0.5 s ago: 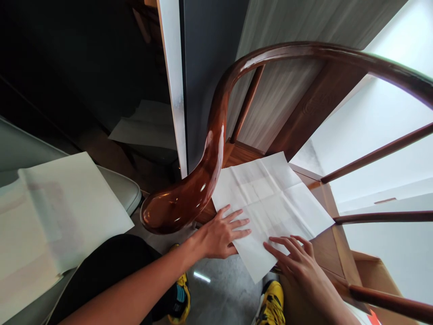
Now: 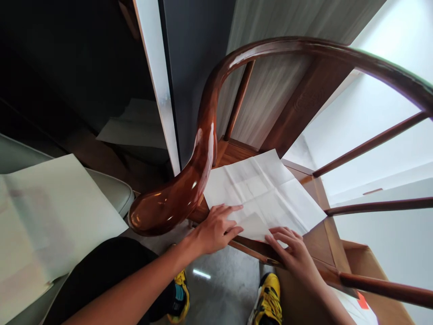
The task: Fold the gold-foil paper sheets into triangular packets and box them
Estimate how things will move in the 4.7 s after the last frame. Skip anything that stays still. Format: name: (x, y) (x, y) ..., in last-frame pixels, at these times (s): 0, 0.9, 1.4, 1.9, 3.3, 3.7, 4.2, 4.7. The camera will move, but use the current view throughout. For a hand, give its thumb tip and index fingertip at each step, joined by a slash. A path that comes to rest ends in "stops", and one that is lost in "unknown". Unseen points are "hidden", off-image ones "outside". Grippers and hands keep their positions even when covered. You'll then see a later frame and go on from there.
left hand: (242, 231)/(237, 234) (241, 210)/(235, 210) (241, 208)/(235, 209) (262, 255)/(257, 218) (255, 207)/(255, 207) (258, 207)/(257, 204) (257, 212)/(257, 209) (260, 214)/(261, 211)
right hand: (267, 238)/(266, 245) (259, 225)/(255, 213) (243, 234)/(244, 210) (244, 237)/(243, 214) (274, 232)/(272, 214) (273, 224)/(272, 214) (271, 222)/(277, 219) (271, 217)/(276, 219)

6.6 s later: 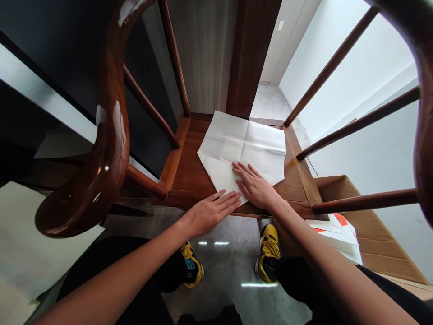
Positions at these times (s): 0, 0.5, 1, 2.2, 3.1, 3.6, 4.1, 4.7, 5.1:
white paper sheet with red and gold-foil face: (242, 155) (235, 162) (236, 162) (237, 162) (237, 161) (237, 160) (237, 158) (236, 155) (236, 153)
left hand: (223, 212)/(242, 202) (221, 181)/(220, 169) (231, 178)/(218, 174) (231, 180)/(228, 176) (233, 178)/(233, 176) (238, 183)/(245, 172) (213, 185)/(219, 167) (231, 222)/(248, 214) (218, 207)/(237, 186)
right hand: (238, 181)/(230, 169) (238, 187)/(234, 175) (243, 179)/(247, 180) (242, 177)/(247, 179) (244, 191)/(235, 179) (243, 192)/(233, 179) (240, 192)/(233, 174) (239, 186)/(232, 169) (239, 183)/(231, 168)

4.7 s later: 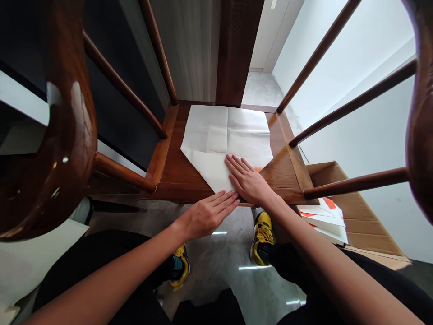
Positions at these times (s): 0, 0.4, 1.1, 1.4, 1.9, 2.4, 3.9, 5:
left hand: (223, 213)/(240, 204) (209, 199)/(228, 176) (214, 211)/(235, 193) (214, 210)/(234, 193) (211, 208)/(229, 187) (215, 159)/(209, 156) (218, 156)/(217, 154) (207, 202)/(227, 189)
right hand: (231, 177)/(223, 160) (230, 174)/(222, 159) (230, 173)/(222, 157) (230, 173)/(225, 155) (241, 162)/(245, 144) (228, 169)/(230, 159) (234, 163)/(217, 159) (229, 170)/(220, 155)

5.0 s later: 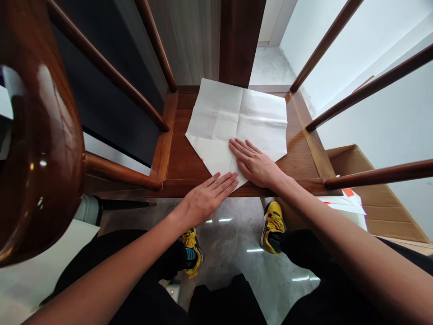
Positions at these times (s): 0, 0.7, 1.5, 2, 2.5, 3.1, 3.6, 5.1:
white paper sheet with red and gold-foil face: (237, 126) (235, 126) (242, 145) (241, 142) (242, 142) (242, 140) (232, 132) (234, 131)
left hand: (216, 197)/(238, 181) (235, 211)/(241, 188) (227, 199)/(230, 173) (233, 201)/(231, 173) (232, 199)/(231, 172) (227, 193)/(230, 170) (218, 179)/(222, 158) (220, 185)/(218, 159)
right hand: (239, 161)/(227, 144) (237, 160)/(226, 144) (238, 163)/(238, 159) (236, 163)/(241, 166) (237, 161)/(241, 166) (237, 159)/(240, 163) (223, 179)/(222, 159) (227, 203)/(220, 178)

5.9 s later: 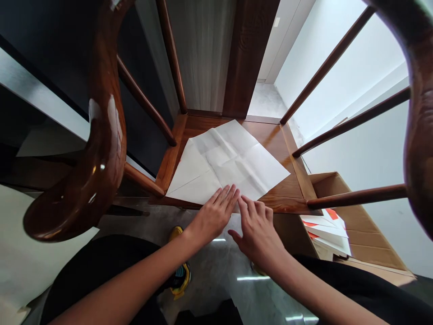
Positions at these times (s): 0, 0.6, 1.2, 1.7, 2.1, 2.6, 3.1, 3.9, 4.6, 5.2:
white paper sheet with red and gold-foil face: (227, 165) (240, 171) (237, 166) (236, 165) (235, 164) (236, 165) (236, 161) (233, 170) (232, 168) (233, 165)
left hand: (230, 214)/(238, 194) (233, 215)/(244, 201) (236, 192)/(229, 197) (231, 184)/(226, 191) (231, 183)/(226, 191) (229, 183)/(226, 191) (258, 200)/(258, 179) (229, 194)/(233, 177) (223, 191)/(233, 178) (221, 189)/(234, 177)
right hand: (234, 223)/(239, 192) (240, 220)/(246, 184) (274, 199)/(266, 193) (268, 190)/(274, 198) (268, 188)/(274, 197) (268, 187)/(273, 194) (248, 203)/(251, 179) (226, 231)/(226, 196) (260, 194)/(261, 200) (242, 170)/(248, 176)

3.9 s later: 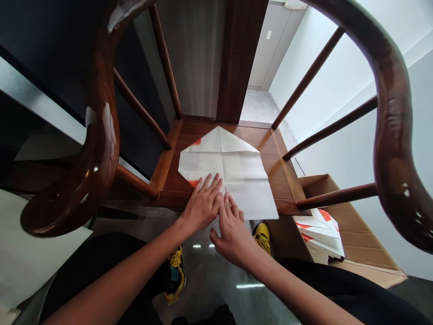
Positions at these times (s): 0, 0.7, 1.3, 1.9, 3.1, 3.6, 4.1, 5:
white paper sheet with red and gold-foil face: (225, 172) (223, 170) (224, 167) (224, 167) (220, 160) (218, 155) (219, 155) (229, 195)
left hand: (220, 195)/(225, 179) (215, 192)/(224, 179) (213, 190)/(226, 178) (209, 191)/(225, 180) (219, 188)/(227, 175) (219, 181)/(226, 169) (221, 183)/(226, 168) (208, 223)/(228, 227)
right hand: (218, 231)/(218, 197) (250, 194)/(252, 200) (233, 172)/(239, 178) (232, 170)/(238, 177) (253, 180)/(255, 159) (225, 213)/(220, 188) (234, 222)/(220, 201) (268, 182)/(245, 177)

